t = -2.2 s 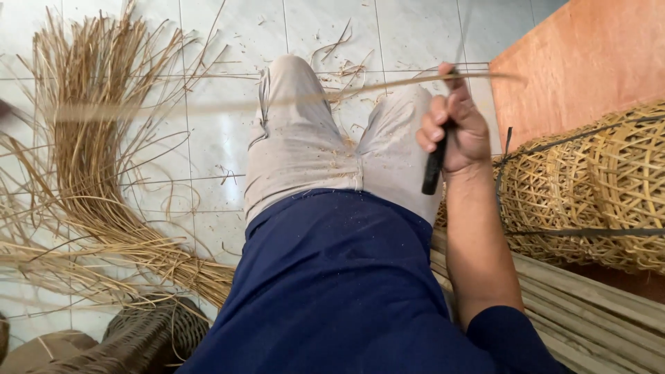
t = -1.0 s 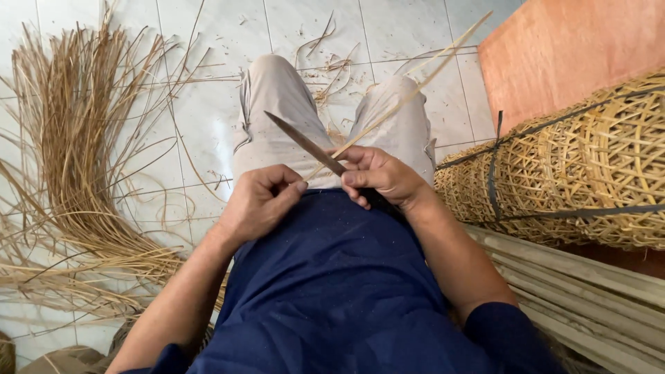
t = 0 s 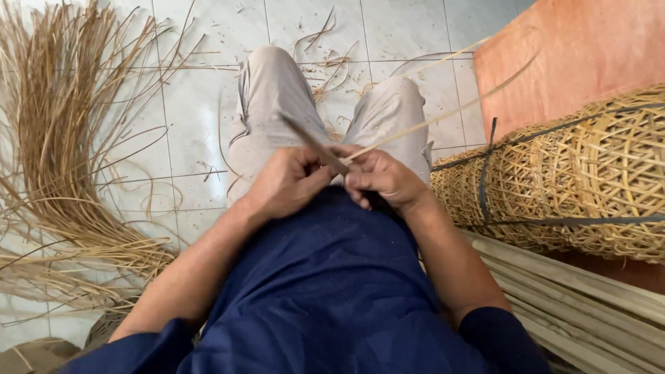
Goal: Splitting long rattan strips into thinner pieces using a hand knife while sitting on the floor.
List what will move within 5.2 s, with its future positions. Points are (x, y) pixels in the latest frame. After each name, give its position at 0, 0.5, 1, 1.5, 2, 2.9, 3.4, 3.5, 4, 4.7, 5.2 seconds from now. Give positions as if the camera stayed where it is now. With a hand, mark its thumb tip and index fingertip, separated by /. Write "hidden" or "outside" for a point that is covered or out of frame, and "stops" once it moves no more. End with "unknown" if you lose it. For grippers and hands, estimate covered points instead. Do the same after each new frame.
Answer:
black-handled knife: (338, 164) (351, 166) (449, 120) (366, 139) (413, 121) (334, 167) (352, 166) (357, 163) (329, 162) (404, 113) (333, 158)
long thin rattan strip: (426, 124) (399, 104) (365, 119) (416, 118) (406, 114) (383, 84) (376, 87) (390, 97) (379, 112) (365, 123) (368, 117)
left hand: (337, 171)/(337, 175) (315, 169)/(315, 173) (276, 180)/(278, 181) (329, 172)/(334, 170) (272, 179)/(271, 181) (311, 171)/(314, 174) (311, 165)/(313, 165) (322, 166)/(324, 165) (309, 165)/(312, 168) (285, 190)/(287, 199) (325, 166)/(327, 169)
right hand: (347, 181)/(328, 148) (353, 171)/(336, 158) (447, 113)/(431, 83) (373, 149)/(350, 140) (420, 112)/(395, 105) (347, 182)/(322, 147) (358, 173)/(333, 137) (359, 169)/(340, 135) (341, 176)/(323, 148) (399, 124)/(385, 92) (344, 173)/(325, 144)

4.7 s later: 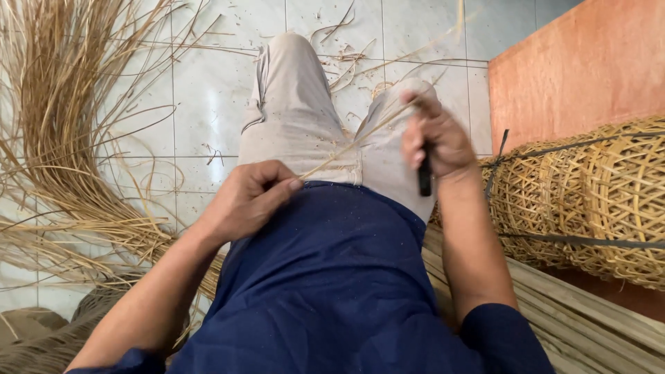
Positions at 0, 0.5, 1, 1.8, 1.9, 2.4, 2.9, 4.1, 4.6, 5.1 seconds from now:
black-handled knife: (423, 116) (347, 154) (348, 159) (364, 153) (416, 131) (390, 149) (521, 96) (356, 164) (347, 161) (393, 150)
long thin rattan strip: (384, 123) (388, 117) (398, 119) (399, 124) (418, 116) (402, 124) (417, 124) (384, 111) (417, 116) (386, 119)
left hand: (297, 182)/(297, 191) (340, 162)/(342, 165) (329, 165)/(329, 172) (339, 162)/(339, 166) (318, 166)/(320, 171) (314, 178)/(316, 187) (237, 197)/(236, 207) (323, 167)/(325, 168) (318, 162)/(320, 166) (295, 173)/(295, 174)
right hand: (417, 127)/(407, 94) (357, 171)/(340, 139) (358, 180)/(343, 148) (369, 166)/(353, 133) (409, 141)/(397, 108) (386, 160)/(371, 126) (531, 82)/(513, 49) (368, 178)/(351, 150) (351, 173)/(338, 156) (392, 152)/(368, 120)

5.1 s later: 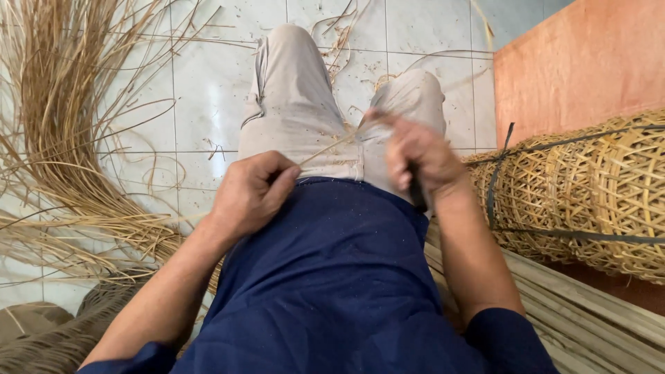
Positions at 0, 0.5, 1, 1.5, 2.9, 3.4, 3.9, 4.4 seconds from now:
black-handled knife: (397, 143) (457, 99) (430, 101) (440, 108) (403, 126) (462, 92) (487, 91) (389, 127)
long thin rattan strip: (390, 112) (407, 104) (419, 101) (411, 102) (419, 101) (425, 95) (432, 95) (452, 104)
left hand: (296, 168)/(297, 169) (281, 170)/(282, 173) (308, 168)/(307, 172) (299, 185)/(298, 186) (318, 163)/(316, 168) (295, 180)/(292, 181) (294, 178)/(290, 179) (331, 159)/(327, 157)
right hand: (396, 146)/(371, 113) (459, 95)/(431, 76) (429, 117)/(415, 82) (434, 113)/(426, 75) (398, 125)/(390, 143) (462, 92)/(445, 60) (481, 89)/(479, 59) (395, 146)/(384, 116)

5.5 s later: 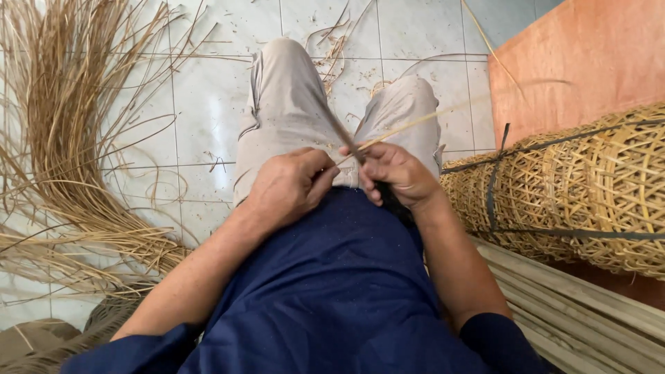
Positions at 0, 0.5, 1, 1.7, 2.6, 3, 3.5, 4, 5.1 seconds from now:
black-handled knife: (361, 159) (342, 168) (363, 158) (347, 168) (413, 120) (410, 125) (363, 151) (391, 133) (450, 112)
long thin rattan strip: (426, 117) (428, 117) (419, 127) (422, 110) (430, 120) (433, 120) (432, 114) (424, 116) (399, 116)
left hand: (335, 171)/(329, 174) (328, 169)/(324, 173) (309, 182)/(308, 184) (317, 176)/(316, 178) (263, 158)/(268, 142) (347, 174)/(349, 165) (341, 161)/(339, 158) (333, 174)/(336, 161) (108, 94)/(79, 58)
right hand: (364, 169)/(351, 146) (351, 183)/(333, 157) (366, 169)/(351, 137) (353, 183)/(329, 153) (416, 128)/(390, 125) (414, 132)/(387, 131) (378, 149)/(359, 156) (395, 132)/(371, 135) (459, 99)/(439, 112)

